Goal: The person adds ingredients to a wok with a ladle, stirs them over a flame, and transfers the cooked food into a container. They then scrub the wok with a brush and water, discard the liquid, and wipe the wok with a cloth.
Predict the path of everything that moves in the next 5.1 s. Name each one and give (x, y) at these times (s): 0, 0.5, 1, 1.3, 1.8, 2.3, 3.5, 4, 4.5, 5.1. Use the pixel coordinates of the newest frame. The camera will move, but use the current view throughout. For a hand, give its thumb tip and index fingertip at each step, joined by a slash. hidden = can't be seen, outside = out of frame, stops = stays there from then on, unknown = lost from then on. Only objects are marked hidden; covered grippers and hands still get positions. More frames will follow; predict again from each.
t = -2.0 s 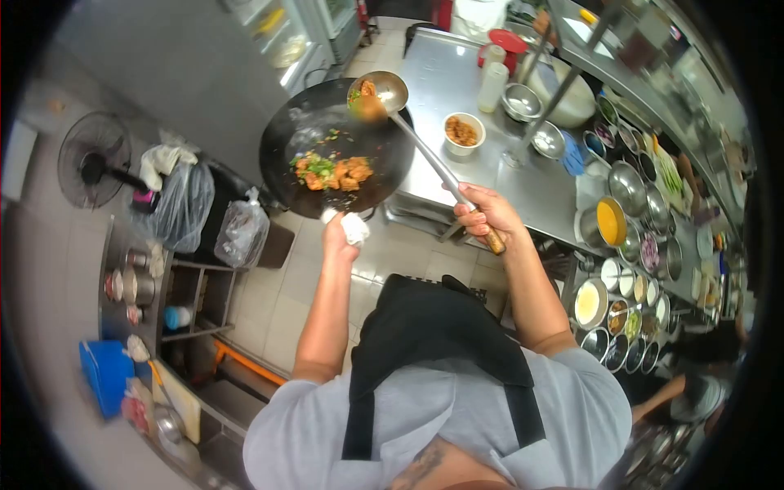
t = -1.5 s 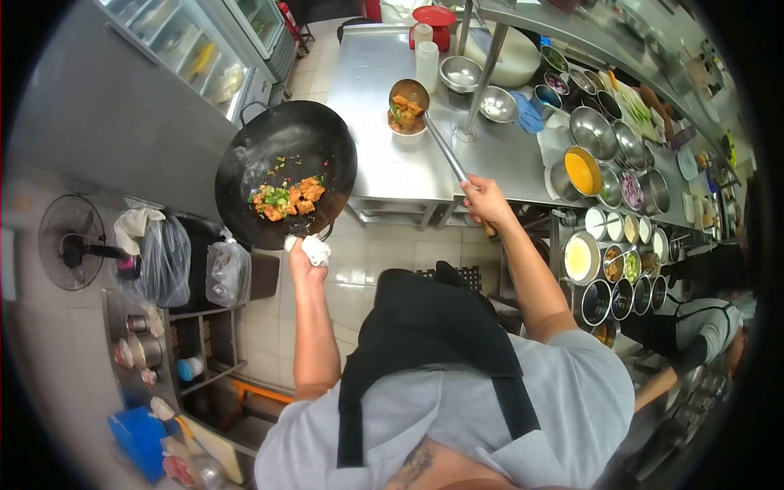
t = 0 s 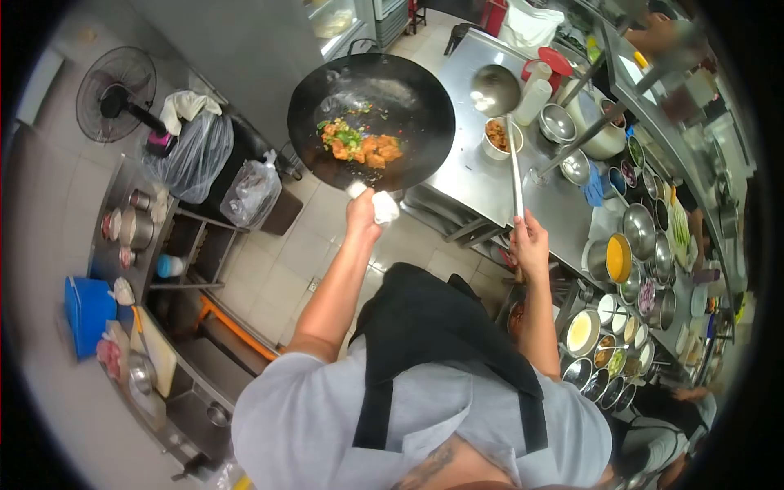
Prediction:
black wok: (371, 121) (361, 113) (364, 124) (380, 129) (388, 135) stops
steel ladle with wooden grip: (512, 159) (398, 180) (406, 179) (478, 163) (530, 171) (536, 174) (534, 173) (465, 176) (414, 197) (417, 177)
white cloth: (381, 205) (379, 187) (369, 203) (374, 215) (377, 223) (377, 224) (382, 220) (392, 217) stops
left hand: (371, 186)/(375, 185) (367, 168)/(369, 167) (363, 185)/(366, 183) (372, 192)/(375, 189) (374, 200)/(382, 198) (373, 201)/(381, 200) (378, 199)/(385, 197) stops
right hand: (517, 217)/(515, 211) (426, 207)/(419, 209) (445, 214)/(440, 215) (514, 212)/(504, 210) (540, 208)/(545, 203) (543, 205)/(540, 201) (534, 212)/(541, 204) (486, 229)/(484, 221) (443, 249)/(440, 237) (439, 225)/(441, 211)

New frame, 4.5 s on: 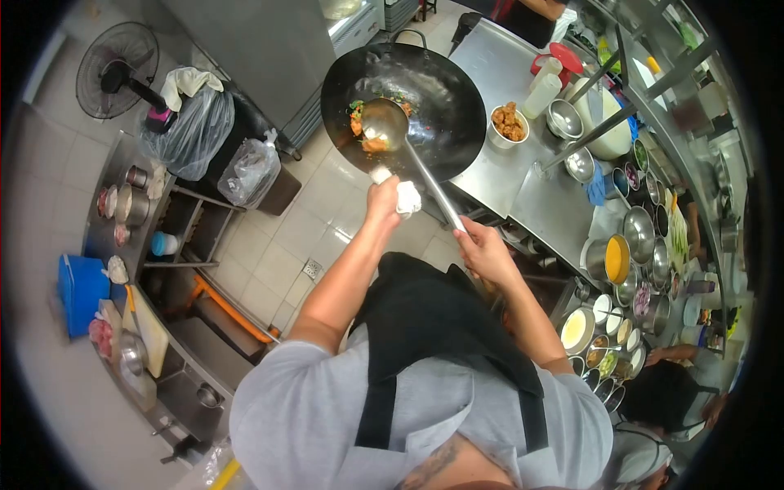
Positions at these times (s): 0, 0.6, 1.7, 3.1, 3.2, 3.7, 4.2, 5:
black wok: (403, 113) (408, 114) (383, 125) (415, 123) (411, 122) (383, 120) (366, 110) (375, 106)
steel ladle with wooden grip: (426, 179) (431, 159) (444, 149) (444, 149) (444, 149) (444, 149) (432, 123) (391, 157)
white cloth: (404, 195) (404, 201) (391, 212) (397, 207) (397, 209) (392, 210) (380, 197) (380, 184)
left hand: (397, 175)/(402, 174) (396, 179)/(403, 178) (381, 192)/(385, 191) (392, 185)/(403, 184) (390, 184)/(401, 183) (384, 189)/(391, 186) (368, 178)/(373, 175) (373, 164)/(377, 165)
right hand: (459, 231)/(455, 219) (455, 207)/(456, 193) (386, 143)/(386, 145) (514, 230)/(517, 229) (517, 238)/(523, 238) (521, 172)/(528, 150) (466, 169)/(467, 166) (418, 185)/(417, 193)

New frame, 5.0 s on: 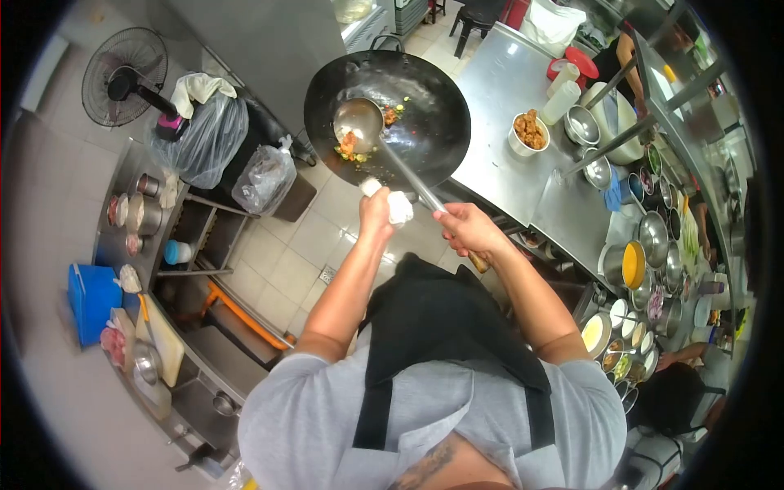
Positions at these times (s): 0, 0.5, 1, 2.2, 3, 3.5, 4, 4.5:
black wok: (387, 121) (404, 119) (417, 120) (437, 111) (428, 120) (428, 118) (430, 113) (438, 116)
steel ladle with wooden grip: (405, 174) (476, 169) (567, 177) (540, 153) (430, 164) (478, 163) (557, 179) (543, 176)
white cloth: (396, 206) (395, 208) (406, 209) (432, 205) (419, 207) (406, 204) (413, 199) (419, 199)
left hand: (387, 184)/(392, 185) (391, 185)/(399, 182) (405, 185)/(412, 183) (426, 183)/(431, 179) (415, 187)/(419, 187) (406, 180)/(412, 180) (410, 176)/(419, 174) (417, 174)/(422, 174)
right hand: (438, 211)/(436, 219) (521, 221)/(506, 222) (578, 210)/(579, 216) (555, 218)/(554, 212) (459, 197)/(445, 201) (518, 218)/(499, 213) (558, 211)/(554, 213) (543, 216)/(549, 211)

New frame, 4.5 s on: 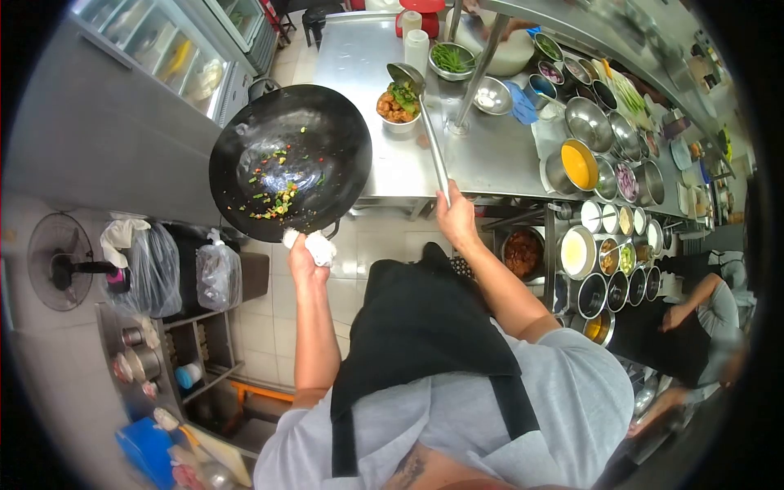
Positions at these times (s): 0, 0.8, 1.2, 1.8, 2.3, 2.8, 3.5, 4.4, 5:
black wok: (290, 163) (277, 154) (321, 89) (360, 51) (345, 52) (341, 48) (339, 57) (321, 176) (299, 271)
steel ladle with wooden grip: (432, 142) (418, 141) (344, 97) (384, 49) (405, 67) (456, 93) (411, 82) (367, 220) (367, 220)
white cloth: (317, 246) (318, 233) (349, 177) (382, 142) (379, 134) (376, 128) (367, 129) (355, 259) (356, 340)
fried chicken piece: hidden (427, 156) (427, 156) (427, 156) (427, 156) (427, 156) (427, 156) (425, 186) hidden
left hand: (303, 226)/(307, 223) (304, 216)/(307, 212) (335, 158)/(340, 153) (367, 124)/(369, 119) (366, 122)/(363, 116) (365, 117)/(360, 111) (355, 116)/(349, 110) (338, 246)/(344, 235) (339, 330)/(337, 318)
right hand: (442, 190)/(449, 179) (448, 203)/(452, 188) (382, 137)/(383, 115) (421, 89)/(419, 69) (448, 101)/(441, 84) (506, 131)/(496, 111) (457, 122)/(449, 101) (434, 186)/(433, 178) (473, 183)/(474, 186)

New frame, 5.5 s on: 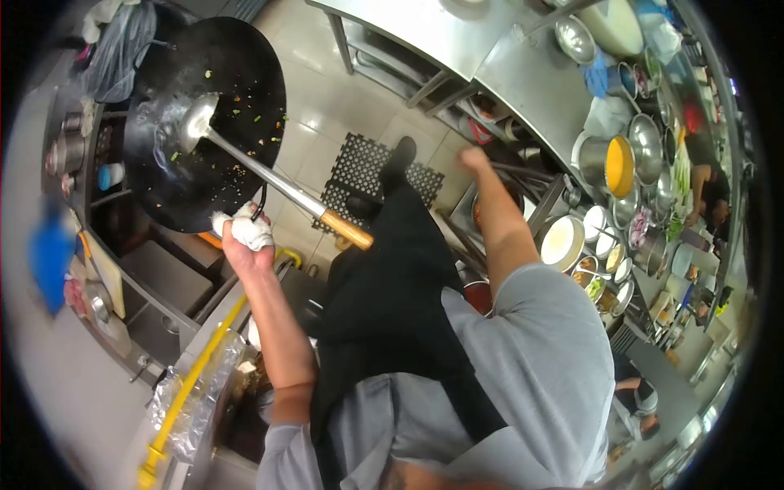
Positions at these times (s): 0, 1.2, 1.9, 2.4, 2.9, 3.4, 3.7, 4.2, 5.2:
black wok: (205, 125) (317, 404) (313, 424) stops
steel ladle with wooden grip: (272, 179) (276, 318) (303, 458) (328, 452) (331, 469) (368, 452) (370, 465) (313, 446) (368, 471)
white cloth: (247, 228) (396, 378) (332, 403) (387, 400) (417, 366) (415, 369) (423, 383) (421, 394) (421, 389)
left hand: (233, 212)/(236, 201) (380, 391)/(375, 387) (330, 413)/(325, 409) (385, 410)/(383, 405) (424, 375)/(421, 372) (423, 379)/(418, 375) (423, 393)/(420, 388) (414, 403)/(413, 395) (416, 398)/(414, 392)
right hand: (458, 148)/(459, 152) (318, 302)/(318, 296) (314, 458)/(307, 449) (337, 457)/(335, 457) (327, 467)/(324, 464) (370, 454)/(366, 448) (364, 471)/(365, 468) (310, 455)/(311, 449) (367, 464)/(362, 461)

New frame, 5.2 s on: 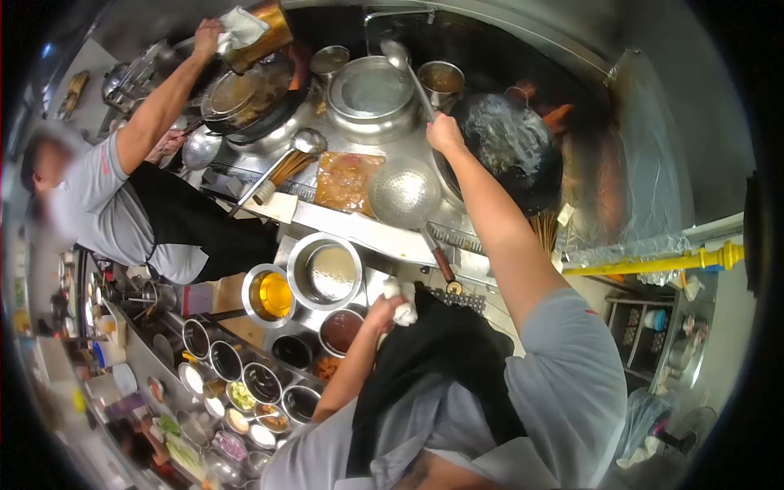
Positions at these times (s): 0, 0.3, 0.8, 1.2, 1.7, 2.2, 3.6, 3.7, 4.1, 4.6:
steel ladle with wooden grip: (416, 85) (404, 113) (462, 129) (528, 191) (446, 172) (410, 216) (417, 209) stops
white cloth: (402, 309) (393, 314) (414, 306) (448, 326) (434, 332) (394, 328) (490, 234) (492, 237) (495, 227) (493, 227)
bamboo wok brush: (545, 236) (545, 236) (545, 236) (545, 236) (545, 236) (545, 236) (573, 199) (576, 200) (540, 189) (505, 152)
left hand: (404, 296)/(404, 291) (394, 300)/(394, 299) (413, 290)/(416, 297) (444, 315)/(448, 322) (438, 314)/(439, 314) (399, 310)/(397, 310) (487, 211)/(490, 216) stops
right hand: (431, 121)/(437, 121) (410, 128)/(414, 134) (494, 154)/(492, 161) (542, 219)/(545, 225) (472, 233)/(476, 205) (432, 265)/(443, 255) (577, 233)/(571, 211) (582, 209)/(577, 198) (545, 198)/(533, 179) (513, 164)/(505, 150)

